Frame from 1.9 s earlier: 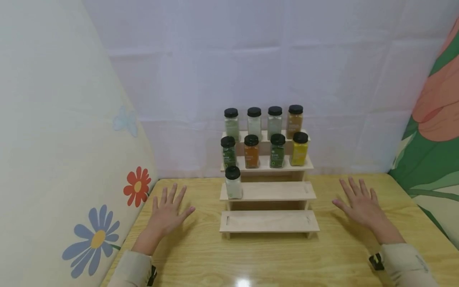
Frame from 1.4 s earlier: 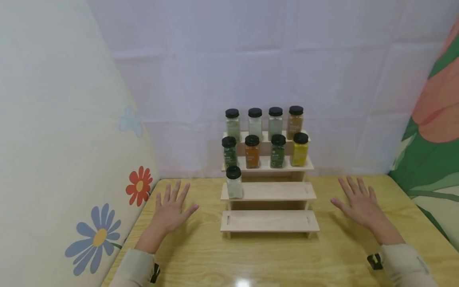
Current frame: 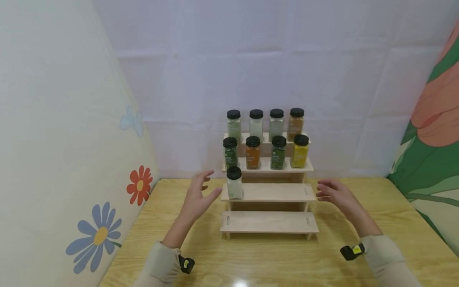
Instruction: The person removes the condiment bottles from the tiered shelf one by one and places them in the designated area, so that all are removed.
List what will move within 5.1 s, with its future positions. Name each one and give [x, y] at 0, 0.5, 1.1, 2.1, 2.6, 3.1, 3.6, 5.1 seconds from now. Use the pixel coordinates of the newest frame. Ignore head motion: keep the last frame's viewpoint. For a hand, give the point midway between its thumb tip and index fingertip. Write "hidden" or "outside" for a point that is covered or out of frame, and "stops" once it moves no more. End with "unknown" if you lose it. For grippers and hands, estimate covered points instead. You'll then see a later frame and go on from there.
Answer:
white spice jar with black lid: [235, 183] [235, 183] [235, 183] [234, 184] [226, 183] [213, 182] [209, 185] [212, 194]
left hand: [204, 179] [213, 176] [219, 174] [221, 175] [212, 173] [201, 174] [196, 177] [200, 185]
right hand: [302, 183] [297, 183] [294, 187] stops

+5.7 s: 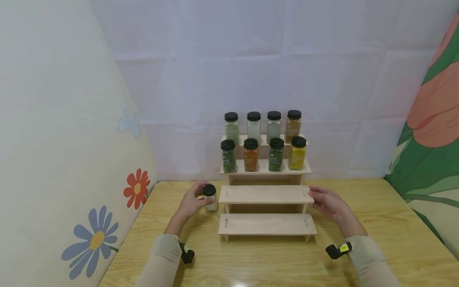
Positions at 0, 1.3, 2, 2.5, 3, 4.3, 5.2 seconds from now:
dark green herb jar with black lid: [229, 156] [229, 156] [229, 156] [228, 156] [216, 156] [189, 176] [187, 192]
left hand: [198, 189] [209, 149] [215, 149] [214, 148] [203, 149] [177, 169] [175, 186]

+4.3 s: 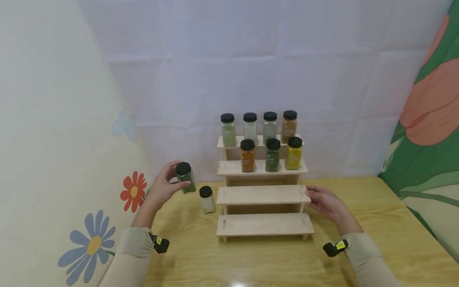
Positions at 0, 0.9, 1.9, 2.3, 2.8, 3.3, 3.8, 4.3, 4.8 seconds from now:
dark green herb jar with black lid: [186, 178] [184, 194] [187, 202] stops
left hand: [174, 171] [172, 188] [174, 194] [175, 196] [176, 177] [199, 155] [216, 148] [227, 148] [232, 147]

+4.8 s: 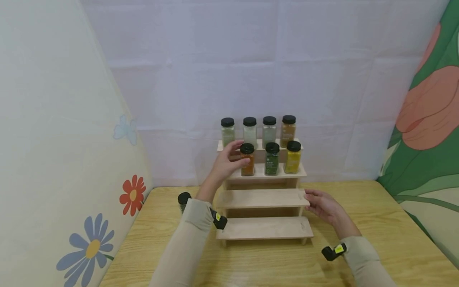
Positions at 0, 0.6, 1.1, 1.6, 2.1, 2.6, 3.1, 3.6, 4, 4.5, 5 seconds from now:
orange-red spice jar with black lid: [247, 159] [246, 160] [235, 160] [214, 164] [194, 172] [179, 179] [167, 187] [162, 195] [164, 201] [167, 206] [169, 208]
left hand: [231, 150] [234, 151] [223, 152] [202, 156] [182, 163] [166, 170] [155, 178] [150, 186] [152, 193] [155, 197] [157, 199]

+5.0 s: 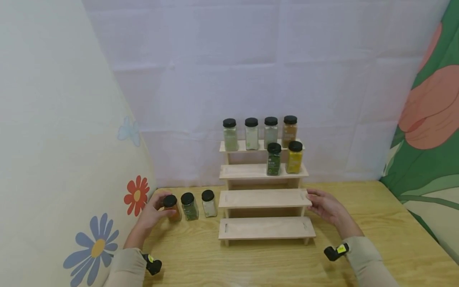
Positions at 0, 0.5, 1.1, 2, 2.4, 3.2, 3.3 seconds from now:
left hand: [160, 199] [158, 194] [175, 165] [223, 154] [236, 154] [253, 152] [254, 152]

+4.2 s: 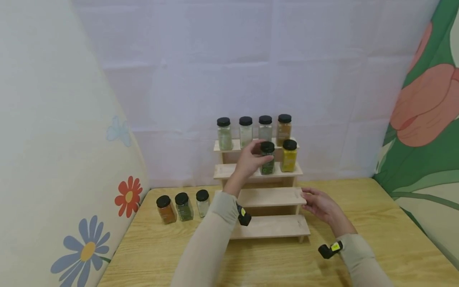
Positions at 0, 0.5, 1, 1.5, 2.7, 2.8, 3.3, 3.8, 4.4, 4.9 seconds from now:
dark green herb jar with black lid: hidden [259, 159] [239, 171] [220, 185] [199, 208] [198, 208] [198, 214] [201, 221] [204, 224] [204, 224]

